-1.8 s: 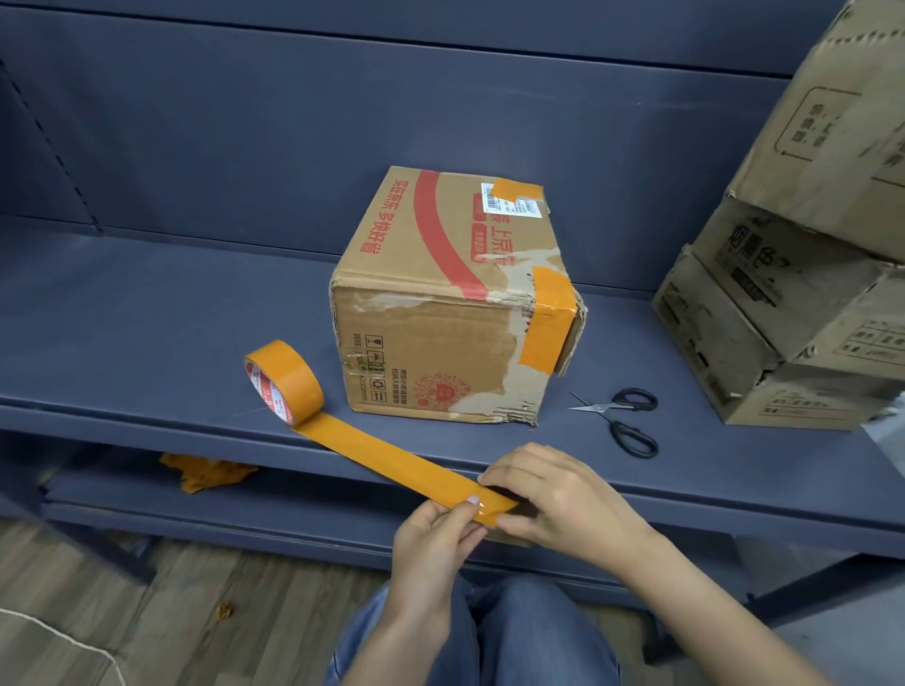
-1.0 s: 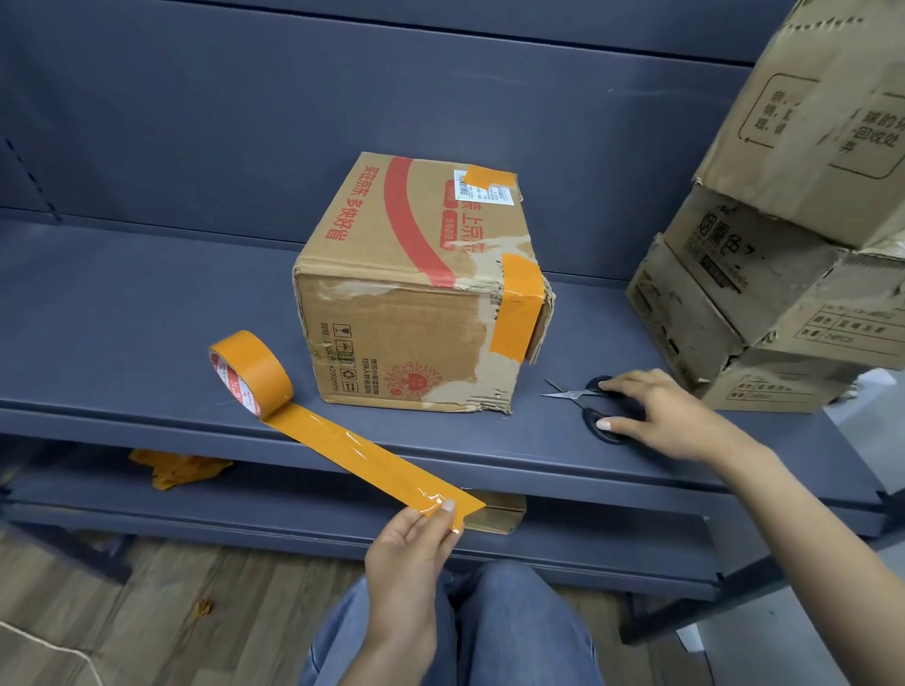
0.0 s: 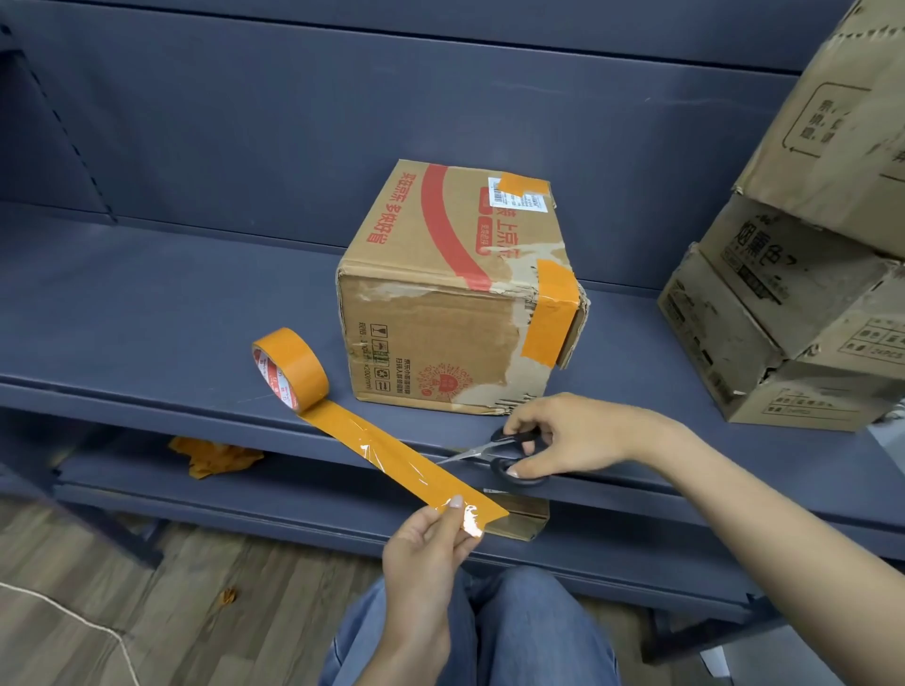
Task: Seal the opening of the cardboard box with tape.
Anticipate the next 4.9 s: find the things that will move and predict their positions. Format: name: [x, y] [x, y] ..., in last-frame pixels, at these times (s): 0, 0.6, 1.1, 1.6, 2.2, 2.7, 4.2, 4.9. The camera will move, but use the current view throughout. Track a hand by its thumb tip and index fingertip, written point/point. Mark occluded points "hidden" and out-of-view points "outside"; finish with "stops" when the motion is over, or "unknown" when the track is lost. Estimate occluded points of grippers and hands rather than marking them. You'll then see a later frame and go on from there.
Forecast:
black-handled scissors: [499, 451] [459, 457] [466, 461] [545, 443] [639, 417] hidden [648, 410] [648, 410]
piece of orange tape: hidden hidden hidden [498, 520] [544, 451] [570, 437] [547, 296] [523, 299]
left hand: [457, 497]/[473, 509] [457, 500]/[471, 513] [456, 511]/[470, 517] [503, 528]/[514, 535] [546, 446]/[540, 470] [566, 427]/[557, 438] [543, 339]/[537, 344] [524, 319]/[523, 323]
right hand: [505, 466]/[500, 437] [462, 463]/[470, 452] [479, 457]/[488, 453] [553, 457]/[547, 438] [643, 430]/[643, 400] [574, 398]/[562, 376] [548, 245]/[556, 254] [524, 250]/[527, 251]

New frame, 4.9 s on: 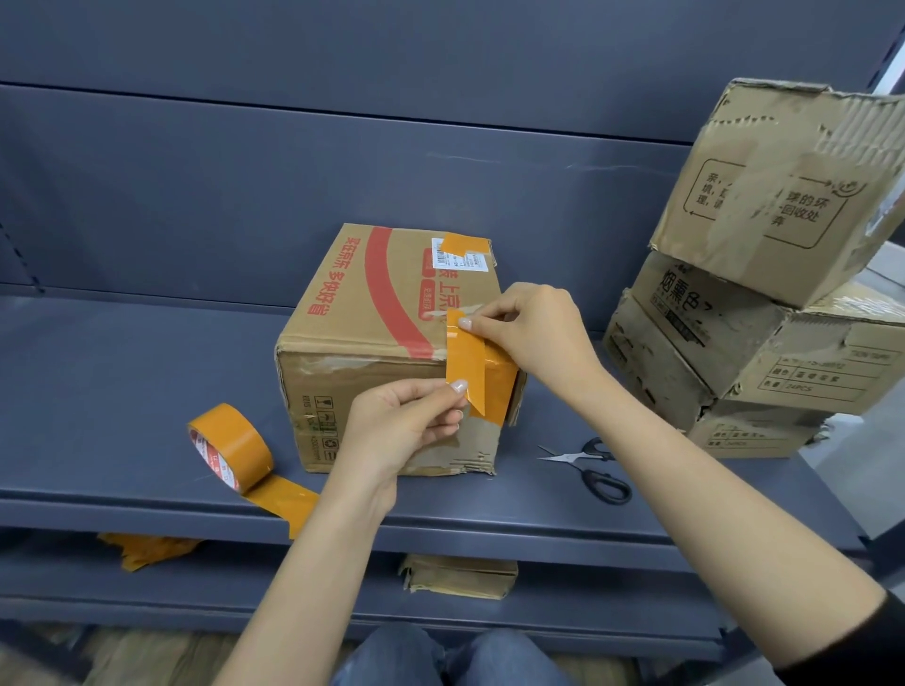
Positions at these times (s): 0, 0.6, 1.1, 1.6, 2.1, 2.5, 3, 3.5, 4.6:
left hand: [465, 385]/[465, 388] [464, 390]/[462, 390] [415, 383]/[425, 394] [460, 351]/[461, 335] [457, 375]/[457, 347] [447, 401]/[446, 341] [445, 408]/[445, 324] [442, 379]/[451, 331] [453, 355]/[453, 357]
right hand: [464, 314]/[468, 313] [464, 335]/[450, 333] [480, 346]/[462, 331] [470, 345]/[453, 333] [473, 354]/[461, 333] [463, 399]/[465, 330] [462, 404]/[464, 331] [464, 378]/[463, 332] [466, 356]/[467, 360]

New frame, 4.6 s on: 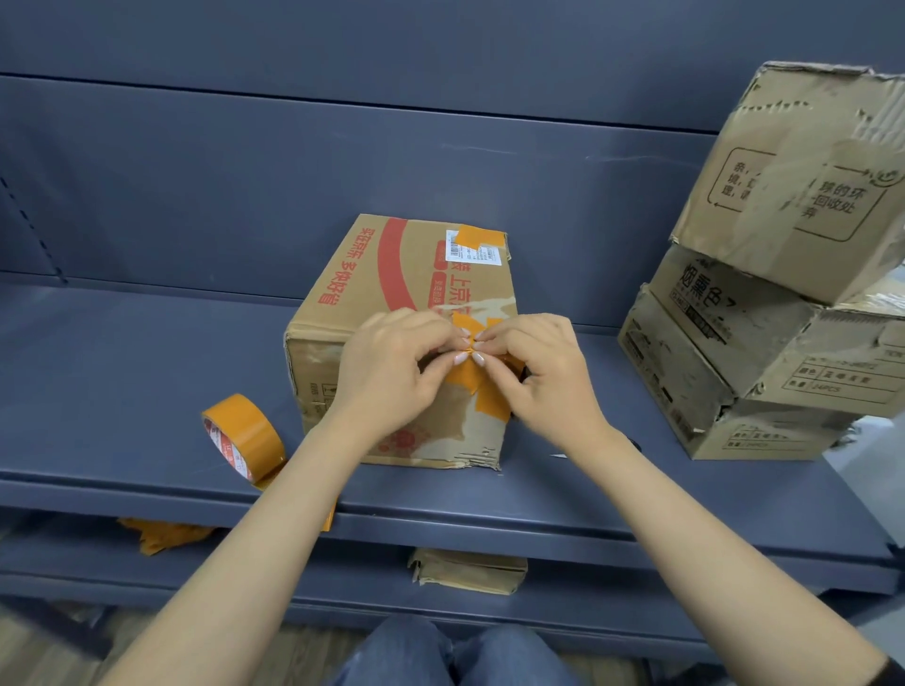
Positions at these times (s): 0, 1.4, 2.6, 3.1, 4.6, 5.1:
cardboard box with red print: [403, 337] [439, 328] [477, 261] stops
orange tape roll: [242, 437] [242, 437] [242, 437] [242, 437] [245, 429] [453, 363]
piece of orange tape: [468, 354] [511, 261] [527, 138] [539, 140] stops
left hand: [465, 348]/[465, 350] [359, 348]/[307, 293] [424, 236]/[393, 199] [321, 323]/[301, 288] [268, 426]/[274, 433] [462, 379]/[469, 374]
right hand: [478, 349]/[479, 353] [510, 411]/[569, 334] [534, 240]/[572, 188] [460, 399]/[478, 347] [338, 507]/[336, 508] [536, 515]/[547, 514]

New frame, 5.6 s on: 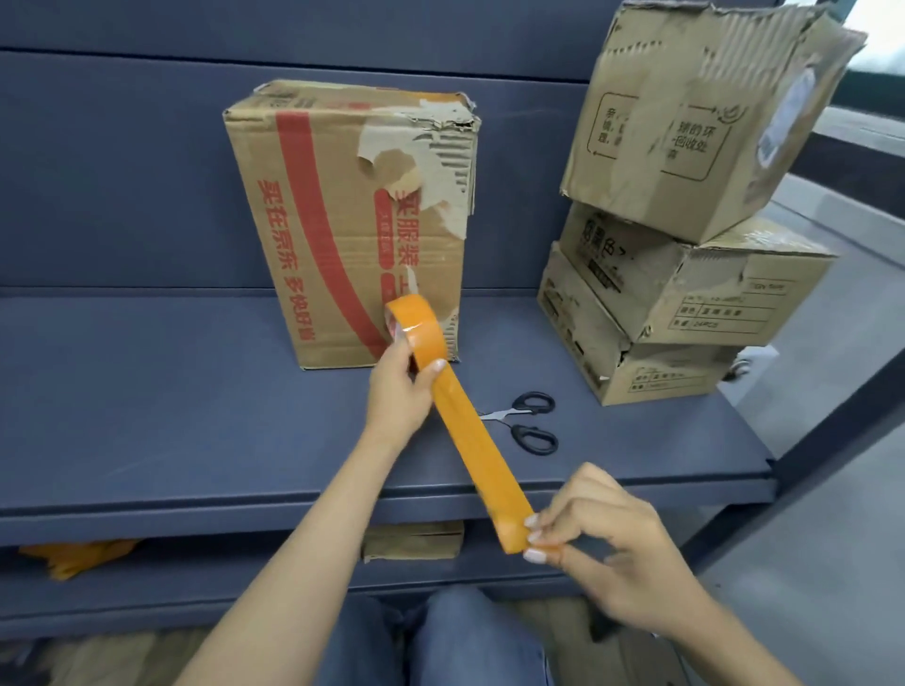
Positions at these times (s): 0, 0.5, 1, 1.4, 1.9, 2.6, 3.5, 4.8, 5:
orange tape roll: [416, 334] [478, 342] [583, 357] [577, 371] [577, 377] [583, 386] stops
black-handled scissors: [520, 419] [520, 419] [520, 419] [520, 419] [520, 419] [520, 419] [520, 419] [534, 453] [658, 479]
left hand: [445, 363]/[446, 360] [493, 366]/[495, 349] [595, 398]/[592, 385] [587, 416]/[568, 403] [587, 426]/[569, 388] [662, 612]/[651, 598] [679, 628]/[673, 630] [657, 633]/[648, 638] [653, 619]/[646, 638]
right hand: [525, 534]/[538, 538] [535, 597]/[554, 597] [635, 631]/[655, 631] [681, 591]/[687, 588] [691, 613]/[693, 610] [674, 623]/[678, 599] [613, 461]/[597, 434] [543, 471]/[535, 424] [676, 515]/[666, 454]

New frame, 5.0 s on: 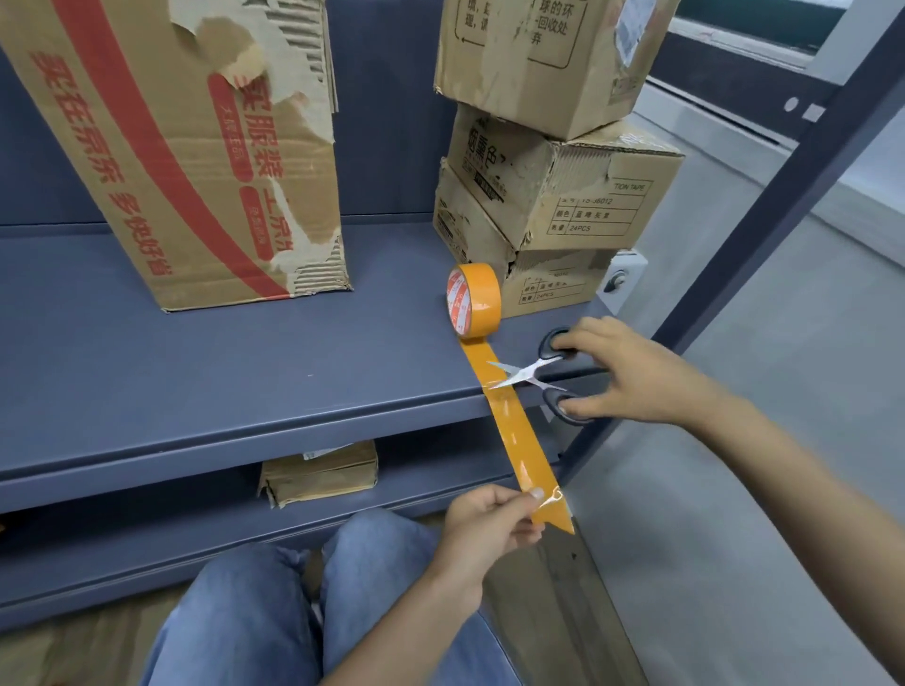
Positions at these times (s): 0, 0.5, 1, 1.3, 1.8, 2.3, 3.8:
black-handled scissors: [540, 373] [577, 431] [563, 434] [563, 435] [586, 436] [468, 372] [409, 351]
piece of orange tape: hidden hidden hidden hidden [542, 539] [456, 440] [347, 165]
left hand: [539, 494]/[534, 510] [538, 500]/[531, 512] [537, 501]/[530, 512] [528, 505]/[523, 514] [540, 543]/[528, 548] [447, 439]/[439, 445] [345, 199]/[342, 215]
right hand: [555, 402]/[548, 352] [586, 445]/[578, 440] [560, 451]/[569, 446] [565, 449]/[578, 447] [588, 460]/[589, 451] [471, 386]/[474, 361] [335, 75]/[343, 91]

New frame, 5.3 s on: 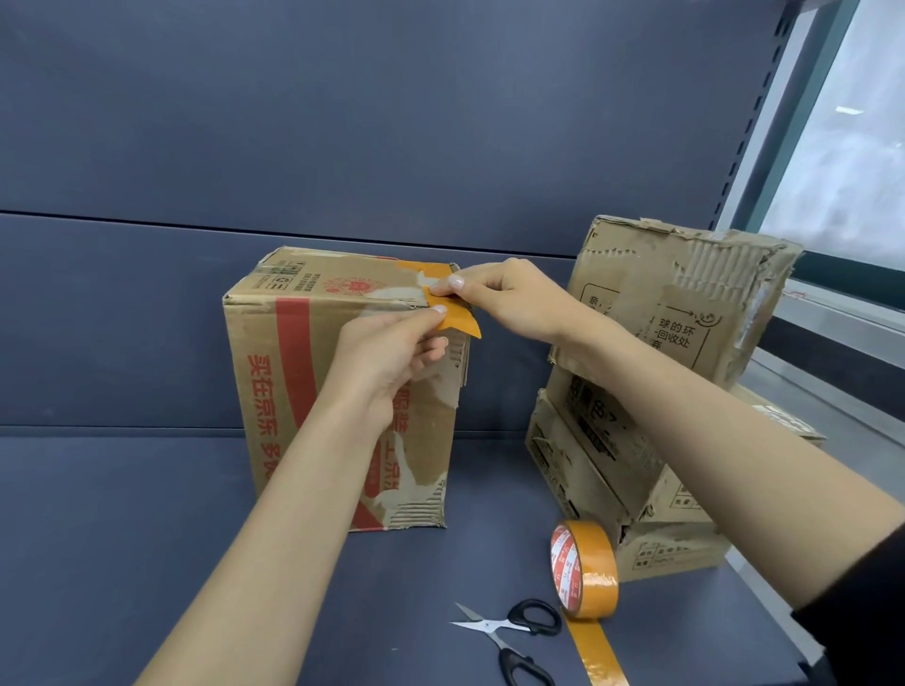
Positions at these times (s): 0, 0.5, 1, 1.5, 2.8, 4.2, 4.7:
piece of orange tape: [452, 311] [454, 323] [469, 306] [453, 335] [451, 322] [442, 336] [446, 338]
left hand: [443, 310]/[442, 318] [446, 323]/[444, 331] [457, 300]/[453, 301] [445, 343]/[442, 348] [444, 341]/[440, 289] [441, 310]/[436, 300] [436, 308]/[426, 317]
right hand: [450, 280]/[442, 299] [448, 292]/[429, 294] [458, 246]/[430, 296] [448, 327]/[432, 298] [441, 347]/[436, 287] [448, 313]/[442, 298] [451, 306]/[449, 310]

